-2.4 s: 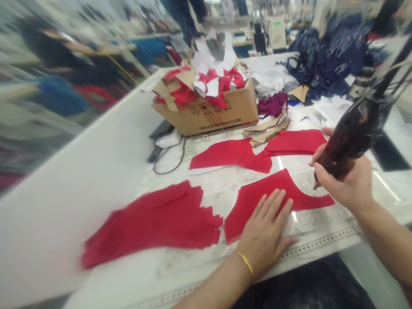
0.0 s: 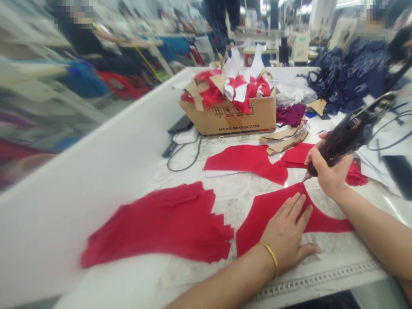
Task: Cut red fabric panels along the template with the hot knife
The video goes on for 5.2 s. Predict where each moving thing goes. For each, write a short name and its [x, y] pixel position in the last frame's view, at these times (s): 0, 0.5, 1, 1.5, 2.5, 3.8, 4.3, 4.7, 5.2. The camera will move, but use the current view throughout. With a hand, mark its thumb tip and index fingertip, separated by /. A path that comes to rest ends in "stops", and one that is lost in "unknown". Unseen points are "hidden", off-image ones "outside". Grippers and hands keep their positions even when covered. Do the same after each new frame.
black hot knife: [344, 139] [343, 142] [346, 143] [345, 145] [346, 146] [260, 198] [254, 224] [257, 232] [283, 151]
left hand: [321, 252]/[310, 207] [320, 257]/[310, 209] [324, 230]/[309, 195] [322, 227]/[308, 194] [322, 229]/[309, 194] [314, 279]/[295, 225] unknown
right hand: [307, 148]/[316, 144] [309, 149]/[318, 146] [312, 150]/[318, 151] [311, 150]/[319, 147] [310, 151]/[319, 153] [204, 228]/[217, 205] [200, 252]/[211, 225] [207, 255]/[216, 232] [241, 168]/[253, 156]

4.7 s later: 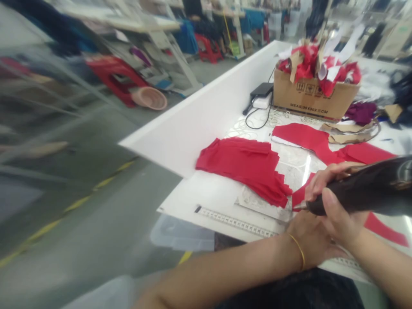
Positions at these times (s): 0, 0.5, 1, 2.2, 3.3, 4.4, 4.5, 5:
black hot knife: [367, 189] [384, 136] [382, 140] [376, 157] [400, 142] outside outside outside
right hand: [322, 187]/[333, 174] [339, 139]/[353, 132] [337, 140]/[348, 134] [322, 160]/[336, 151] [357, 141]/[366, 136] [389, 140]/[396, 137] [391, 140]/[397, 137] [398, 143]/[406, 145]

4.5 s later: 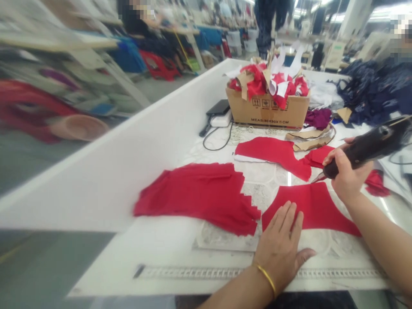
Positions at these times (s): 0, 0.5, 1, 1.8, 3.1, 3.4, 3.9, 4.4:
black hot knife: [367, 148] [374, 150] [366, 166] [349, 204] [376, 204] [387, 208] outside outside
left hand: [316, 253]/[301, 214] [309, 241]/[299, 204] [259, 236]/[282, 209] [261, 240]/[282, 216] [271, 238]/[296, 219] [284, 237]/[304, 224] [306, 232]/[321, 225] [308, 228]/[322, 220]
right hand: [335, 148]/[341, 142] [341, 149]/[350, 149] unknown

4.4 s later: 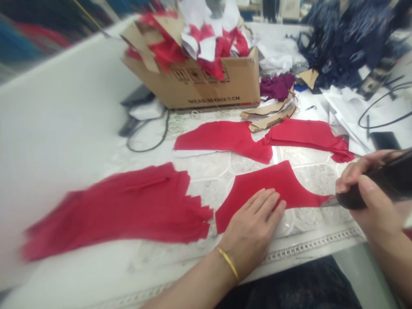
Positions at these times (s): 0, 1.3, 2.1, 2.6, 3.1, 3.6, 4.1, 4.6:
black hot knife: [383, 182] hidden hidden outside stops
red fabric panel: [267, 185] [222, 182] [169, 197] [157, 206] hidden hidden hidden hidden
red fabric panel: hidden hidden [304, 136] [304, 136] [304, 136] [306, 135] [288, 161] [280, 194]
left hand: [265, 217]/[282, 204] [184, 170]/[180, 173] [145, 209]/[142, 190] [145, 199]/[142, 180] [267, 157]/[277, 148] [274, 142]/[274, 148] [263, 148]/[252, 165] [242, 200]/[250, 185]
right hand: [352, 174]/[368, 160] [250, 199]/[274, 191] [263, 176]/[265, 175] [296, 160]/[294, 150] [305, 154]/[299, 145] [304, 159]/[297, 151] [304, 162]/[301, 166] [299, 173]/[291, 162]

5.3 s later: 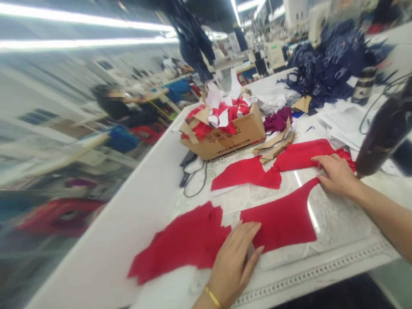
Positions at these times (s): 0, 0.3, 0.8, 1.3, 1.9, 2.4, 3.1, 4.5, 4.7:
red fabric panel: [285, 221] [283, 223] [272, 226] stops
sheer red fabric panel: [246, 173] [246, 173] [246, 173] [243, 173] [247, 181] [273, 279] [278, 263] [286, 221] [273, 221]
left hand: [256, 247]/[260, 225] [257, 225]/[265, 217] [274, 187]/[275, 191] [269, 189]/[273, 191] [237, 193]/[241, 194] [228, 307]/[231, 301] [267, 298]/[253, 300] [283, 225]/[283, 204] [316, 227]/[311, 199]
right hand: [317, 175]/[310, 162] [314, 175]/[308, 166] [309, 176]/[305, 173] [288, 183]/[281, 180] [280, 203]/[278, 212] [351, 224]/[349, 230] [346, 218]/[365, 225] [368, 155]/[352, 150] unknown

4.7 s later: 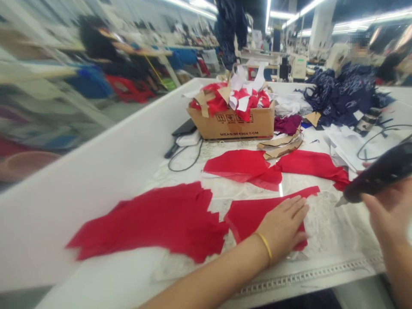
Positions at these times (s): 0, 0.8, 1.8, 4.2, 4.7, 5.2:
black hot knife: [379, 169] [375, 144] [366, 147] hidden [183, 275] hidden
left hand: [306, 235]/[307, 207] [321, 222]/[317, 199] [325, 221]/[318, 197] [232, 243]/[260, 223] [239, 243]/[260, 223] [234, 243]/[253, 229]

